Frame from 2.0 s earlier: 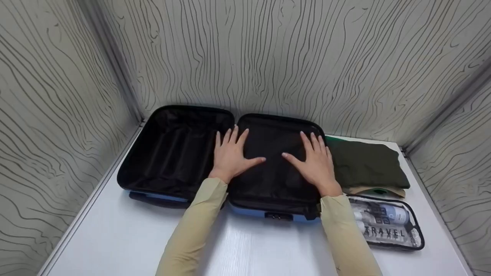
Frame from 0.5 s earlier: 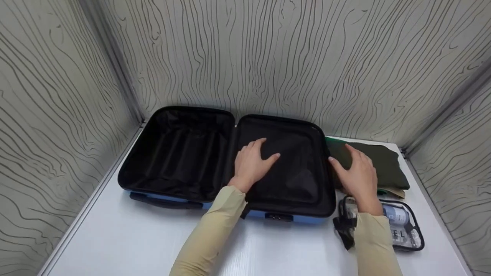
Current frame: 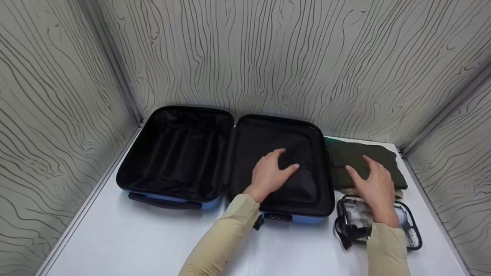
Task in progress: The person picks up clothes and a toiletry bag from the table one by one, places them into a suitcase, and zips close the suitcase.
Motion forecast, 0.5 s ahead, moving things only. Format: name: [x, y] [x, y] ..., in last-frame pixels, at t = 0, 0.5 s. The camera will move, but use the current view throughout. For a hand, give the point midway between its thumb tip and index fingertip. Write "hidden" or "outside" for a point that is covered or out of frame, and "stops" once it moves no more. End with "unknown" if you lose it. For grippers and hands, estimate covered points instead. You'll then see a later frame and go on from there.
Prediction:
left hand: [296, 163] [317, 169]
right hand: [363, 168] [377, 177]

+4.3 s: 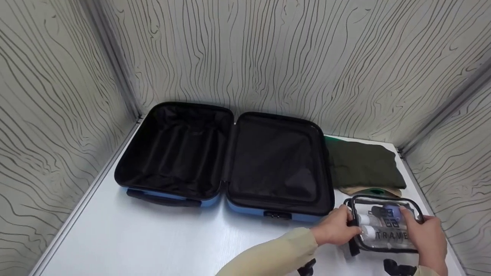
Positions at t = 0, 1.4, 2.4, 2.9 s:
clear travel toiletry bag: [384, 224] [365, 189] [337, 163] [320, 155]
left hand: [362, 232] [339, 186] [307, 159] [291, 151]
right hand: [420, 220] [401, 196] [371, 173] [354, 167]

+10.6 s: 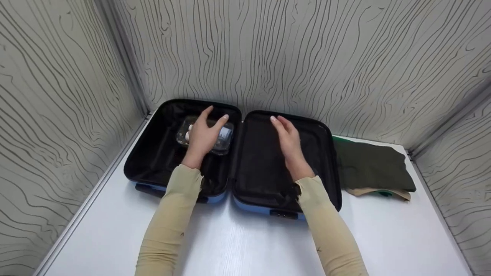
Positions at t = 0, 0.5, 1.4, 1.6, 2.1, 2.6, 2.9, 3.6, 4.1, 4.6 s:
folded dark olive garment: [373, 166] [373, 166] [373, 166] [373, 166] [373, 166] [373, 166] [374, 166] [376, 173] [381, 189] [385, 199]
folded tan garment: [364, 192] [364, 192] [364, 192] [364, 192] [364, 192] [364, 192] [362, 191] [364, 200] [369, 218] [374, 229]
folded bright green garment: [340, 140] [340, 140] [340, 140] [340, 140] [340, 140] [340, 140] [340, 139] [341, 146] [344, 158] [347, 165]
left hand: [225, 118] [244, 129] [267, 165] [271, 170] [277, 180] [278, 181] [280, 182] [283, 182] [286, 182] [289, 183]
right hand: [282, 125] [311, 130] [355, 158] [368, 167] [387, 188] [385, 190] [383, 190] [389, 199] [396, 215] [401, 226]

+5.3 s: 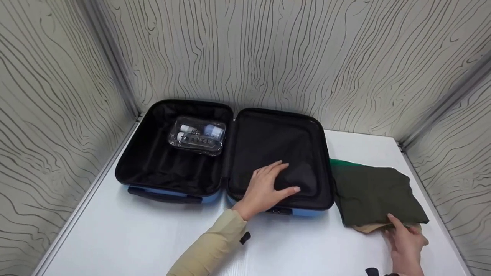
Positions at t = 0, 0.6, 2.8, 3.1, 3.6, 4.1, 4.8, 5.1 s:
folded dark olive garment: [378, 195] [378, 195] [376, 195] [376, 196] [378, 196] [379, 201] [386, 202] [389, 200]
left hand: [299, 183] [330, 187] [357, 214] [356, 221] [351, 218] [349, 219] [360, 212] [362, 208]
right hand: [405, 225] [421, 218] [426, 210] [424, 209] [414, 204] [418, 210] [432, 205] [433, 198]

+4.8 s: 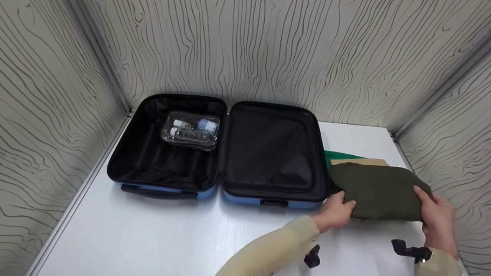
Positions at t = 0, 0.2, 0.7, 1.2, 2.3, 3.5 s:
folded dark olive garment: [380, 192] [383, 189] [391, 179] [394, 170] [353, 156] [302, 149]
left hand: [355, 203] [356, 198] [361, 190] [359, 188] [322, 147] [271, 127]
right hand: [424, 193] [425, 186] [434, 174] [437, 160] [396, 154] [349, 150]

